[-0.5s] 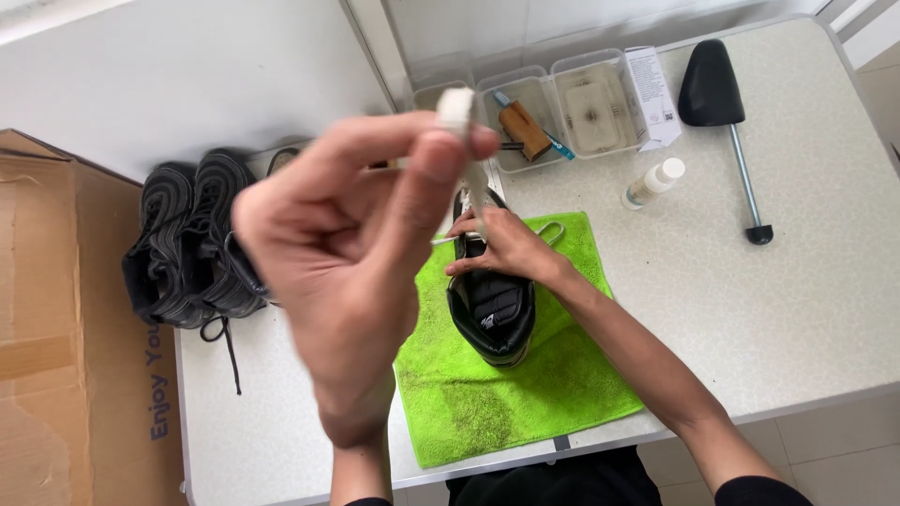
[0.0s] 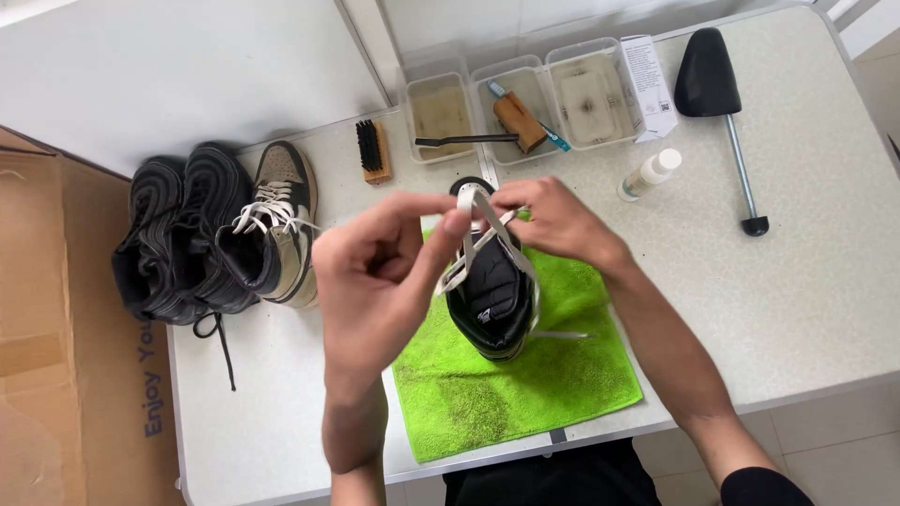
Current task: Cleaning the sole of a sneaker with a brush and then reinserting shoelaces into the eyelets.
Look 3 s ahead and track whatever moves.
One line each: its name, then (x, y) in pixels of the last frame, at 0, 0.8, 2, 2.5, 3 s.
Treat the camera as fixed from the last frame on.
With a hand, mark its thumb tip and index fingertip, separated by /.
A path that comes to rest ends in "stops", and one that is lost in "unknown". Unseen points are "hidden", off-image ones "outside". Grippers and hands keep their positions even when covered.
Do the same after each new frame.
white shoelace: (485, 225) (497, 219) (491, 209) (458, 205) (441, 187)
left hand: (463, 215)/(468, 216) (450, 137)/(441, 152) (451, 215)/(464, 227) (427, 184)/(435, 210) (368, 170)/(390, 199)
right hand: (502, 213)/(483, 224) (576, 262)/(558, 263) (468, 209)/(471, 146) (448, 261)/(463, 224) (451, 256)/(442, 209)

